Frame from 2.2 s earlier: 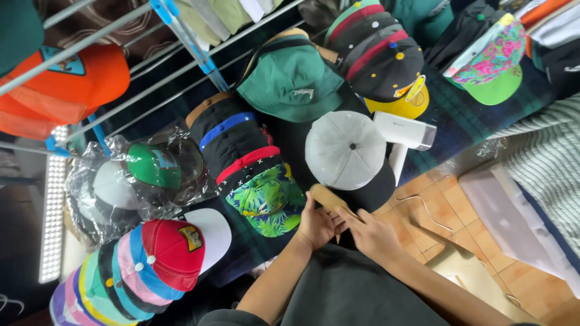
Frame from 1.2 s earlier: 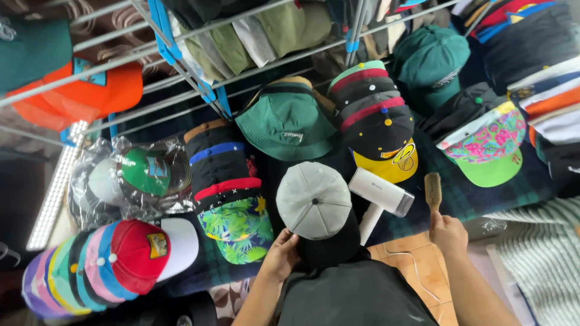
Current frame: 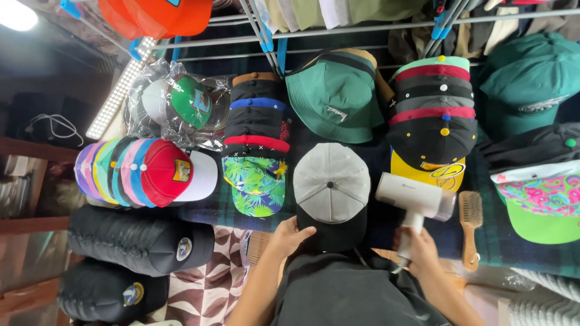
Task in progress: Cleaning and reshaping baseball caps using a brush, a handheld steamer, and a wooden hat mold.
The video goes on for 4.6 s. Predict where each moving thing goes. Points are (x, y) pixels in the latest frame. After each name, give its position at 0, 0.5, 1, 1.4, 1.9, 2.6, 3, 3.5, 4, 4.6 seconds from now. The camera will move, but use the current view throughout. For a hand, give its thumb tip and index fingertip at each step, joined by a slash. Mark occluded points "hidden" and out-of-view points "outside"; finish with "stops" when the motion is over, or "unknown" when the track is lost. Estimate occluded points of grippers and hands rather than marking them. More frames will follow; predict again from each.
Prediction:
white handheld steamer: (415, 199) (416, 196) (409, 186) (389, 160) (367, 120) (413, 175) (420, 195) (372, 148) (302, 128) (283, 123)
left hand: (315, 228)/(311, 222) (301, 187)/(296, 160) (335, 204)/(314, 160) (334, 204)/(315, 158) (333, 203)/(314, 157) (332, 203)/(313, 157) (334, 203)/(314, 156) (320, 212)/(289, 168) (300, 230)/(288, 193) (293, 219)/(292, 196)
right hand: (405, 227)/(404, 228) (400, 234)/(403, 236) (407, 231)/(415, 230) (399, 203)/(408, 182) (383, 149)/(392, 136) (416, 207)/(416, 211) (415, 233)/(416, 237) (382, 196)/(395, 168) (318, 160)/(331, 134) (291, 135)/(304, 119)

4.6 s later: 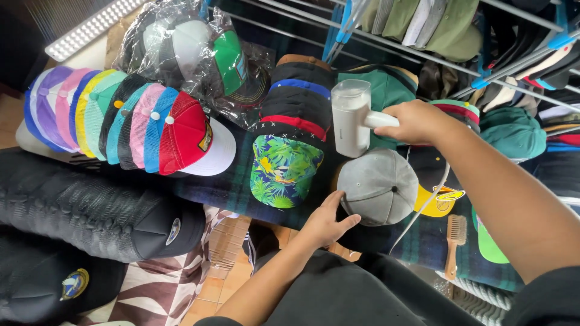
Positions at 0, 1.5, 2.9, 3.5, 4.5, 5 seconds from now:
white handheld steamer: (353, 118) (341, 158) (469, 166) (465, 175) (429, 244) (331, 245)
left hand: (359, 216)/(341, 193) (345, 225)/(336, 197) (377, 174)/(367, 155) (399, 163)/(392, 149) (401, 167)/(402, 155) (403, 164)/(402, 157)
right hand: (374, 133)/(380, 121) (378, 181)/(371, 154) (481, 201)/(475, 193) (469, 215)/(473, 203) (399, 251)/(386, 265) (327, 270)/(347, 260)

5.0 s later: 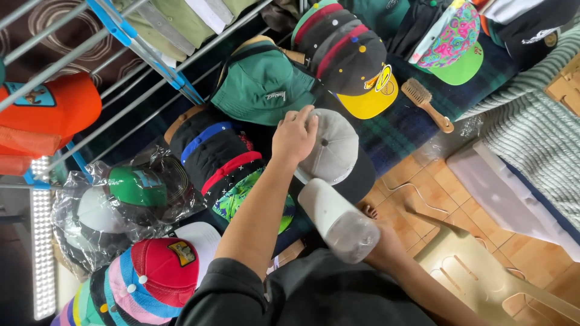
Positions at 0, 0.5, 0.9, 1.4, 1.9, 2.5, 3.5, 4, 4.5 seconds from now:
white handheld steamer: (338, 220) (370, 219) (365, 227) (334, 240) (346, 233) (410, 180) (413, 106) (390, 113) (324, 125)
left hand: (314, 117)/(311, 108) (313, 116)/(311, 107) (314, 116)/(312, 107) (314, 117)/(311, 107) (313, 117)/(310, 108) (314, 118)/(310, 107) (313, 118)/(306, 108) (304, 110)/(307, 108) (267, 100)/(304, 108)
right hand: (354, 240)/(359, 217) (354, 240)/(359, 228) (352, 245)/(358, 240) (341, 240)/(348, 243) (353, 231)/(353, 229) (397, 191)/(399, 191) (405, 129)/(412, 135) (381, 135)/(392, 146) (328, 145)/(340, 136)

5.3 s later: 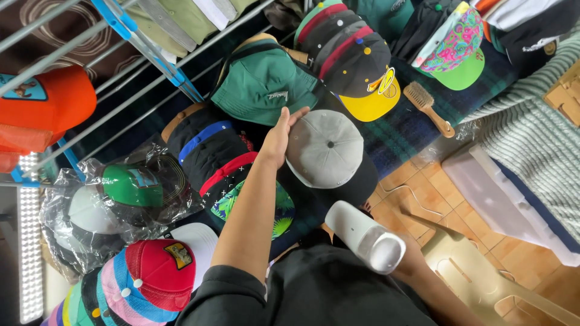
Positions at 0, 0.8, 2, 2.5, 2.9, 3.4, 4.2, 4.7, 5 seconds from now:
wooden bristle brush: (427, 108) (427, 108) (445, 87) (400, 146) (328, 135) (322, 109) (260, 152) (272, 138) (346, 114)
white handheld steamer: (365, 236) (410, 147) (396, 123) stops
left hand: (287, 107)/(314, 106) (304, 116)/(308, 109) (291, 158)/(288, 148) (318, 189)/(309, 186) (334, 196)/(325, 192) (330, 201)/(322, 196) (330, 201)/(324, 195) (330, 206)/(322, 201) (332, 204)/(321, 200)
right hand: (370, 232)/(386, 212) (397, 161)/(399, 166) (437, 124)/(435, 108) (412, 153)/(402, 144) (347, 123)/(334, 117) (352, 101)/(340, 94) (280, 126)/(279, 126) (282, 118)/(283, 116) (360, 101)/(353, 101)

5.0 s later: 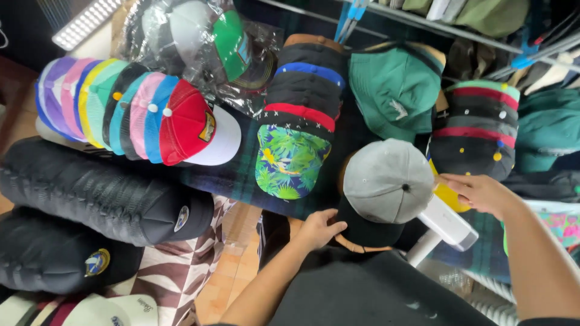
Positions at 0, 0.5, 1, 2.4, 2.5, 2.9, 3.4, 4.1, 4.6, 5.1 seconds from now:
wooden bristle brush: (441, 181) (399, 261) (408, 236) (357, 147) (355, 155) (402, 233) (383, 198) (435, 172) (380, 270) (417, 179)
left hand: (344, 223)/(334, 210) (346, 221)/(340, 214) (343, 222)/(339, 222) (305, 179)/(340, 200) (303, 179)/(337, 199) (306, 175)/(338, 196) (313, 175)/(339, 197) (342, 208)/(339, 201) (348, 186)/(358, 206) (332, 184)/(352, 206)
right hand: (451, 183)/(442, 176) (394, 278)/(404, 268) (394, 249)/(409, 241) (376, 170)/(360, 156) (371, 174)/(361, 164) (443, 248)/(414, 238) (386, 227)/(386, 212) (429, 191)/(435, 182) (369, 290)/(379, 277) (413, 213)/(415, 193)

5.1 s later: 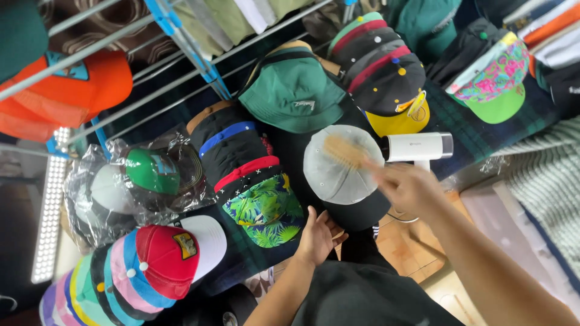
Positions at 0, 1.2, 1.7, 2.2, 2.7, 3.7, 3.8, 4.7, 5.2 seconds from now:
wooden bristle brush: (353, 157) (475, 159) (467, 124) stops
white handheld steamer: (418, 149) (418, 149) (418, 149) (413, 145) (388, 138) (400, 134) stops
grey cap with black brim: (346, 173) (346, 173) (346, 173) (346, 173) (346, 173) (352, 178) (352, 178) (355, 174) (362, 179)
left hand: (310, 205)/(340, 205) (297, 184)/(310, 182) (305, 184)/(305, 181) (330, 202)/(318, 195) (307, 181)/(304, 170) (319, 188)/(310, 179) (326, 198)/(311, 184) (319, 186)/(306, 173) (338, 203)/(308, 171)
right hand: (379, 178)/(367, 162) (480, 177)/(467, 188) (447, 141)/(449, 122) (412, 157)/(416, 130) (388, 152)/(395, 130) (388, 157)/(378, 144) (390, 163)/(379, 146) (387, 151)/(380, 137) (397, 153)/(386, 137)

